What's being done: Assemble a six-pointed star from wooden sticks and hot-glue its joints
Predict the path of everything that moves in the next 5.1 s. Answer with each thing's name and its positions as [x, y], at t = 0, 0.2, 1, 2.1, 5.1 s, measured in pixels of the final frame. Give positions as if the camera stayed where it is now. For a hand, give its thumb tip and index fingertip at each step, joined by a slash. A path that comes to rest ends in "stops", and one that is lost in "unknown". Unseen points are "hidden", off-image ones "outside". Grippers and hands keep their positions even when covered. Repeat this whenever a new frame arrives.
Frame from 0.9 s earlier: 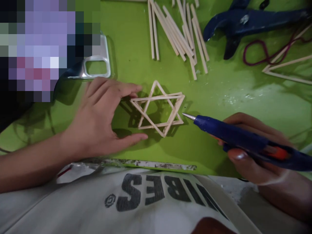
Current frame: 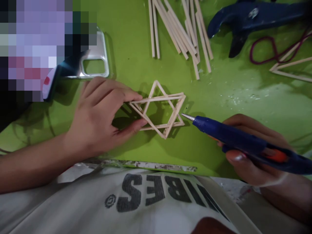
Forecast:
blue hot glue gun: [248, 142] [248, 141] [251, 139] [267, 129] [246, 135]
left hand: [144, 118]/[139, 101] [144, 117]/[138, 101] [138, 117]/[144, 93] [132, 106]/[141, 101] [142, 122]/[137, 95]
right hand: [218, 150]/[220, 143] [218, 149]/[220, 143] [218, 151]/[220, 142] [278, 153]/[219, 130] [219, 147]/[216, 145]

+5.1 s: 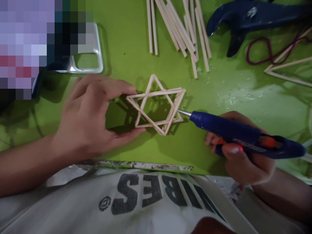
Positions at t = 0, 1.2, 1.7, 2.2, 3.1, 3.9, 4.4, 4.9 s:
six-pointed wooden stick star: [157, 106] [158, 105] [154, 98] [152, 99] stops
blue hot glue gun: [241, 135] [239, 138] [265, 134] [309, 128] [238, 140] hidden hidden [231, 139]
left hand: [138, 121]/[133, 92] [138, 121]/[130, 93] [138, 118]/[127, 84] [139, 119]/[127, 83] [136, 123]/[126, 87] [139, 117]/[131, 87] [137, 125]/[128, 86] [138, 119]/[130, 87]

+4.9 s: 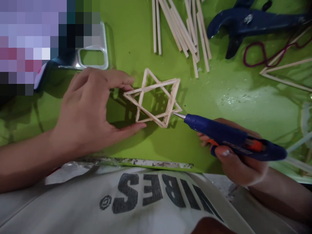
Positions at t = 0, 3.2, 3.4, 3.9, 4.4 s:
six-pointed wooden stick star: [155, 99] [160, 114] [160, 113] [159, 113] [156, 113]
blue hot glue gun: [230, 136] hidden [218, 144] [209, 138] [205, 134]
left hand: [140, 116]/[134, 85] [140, 127]/[138, 97] [143, 129]/[141, 98] [146, 128]/[145, 98] [141, 124]/[143, 95]

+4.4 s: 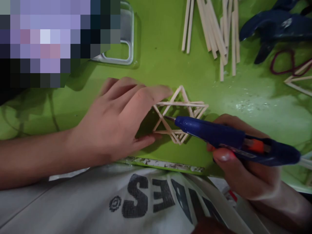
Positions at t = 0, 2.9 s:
blue hot glue gun: [232, 140] [241, 143]
right hand: [204, 146]/[208, 146] [211, 153]/[216, 151]

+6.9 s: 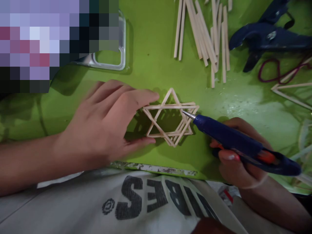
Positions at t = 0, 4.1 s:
six-pointed wooden stick star: [172, 118] [179, 134]
left hand: [157, 132]/[153, 99] [148, 138]/[150, 142]

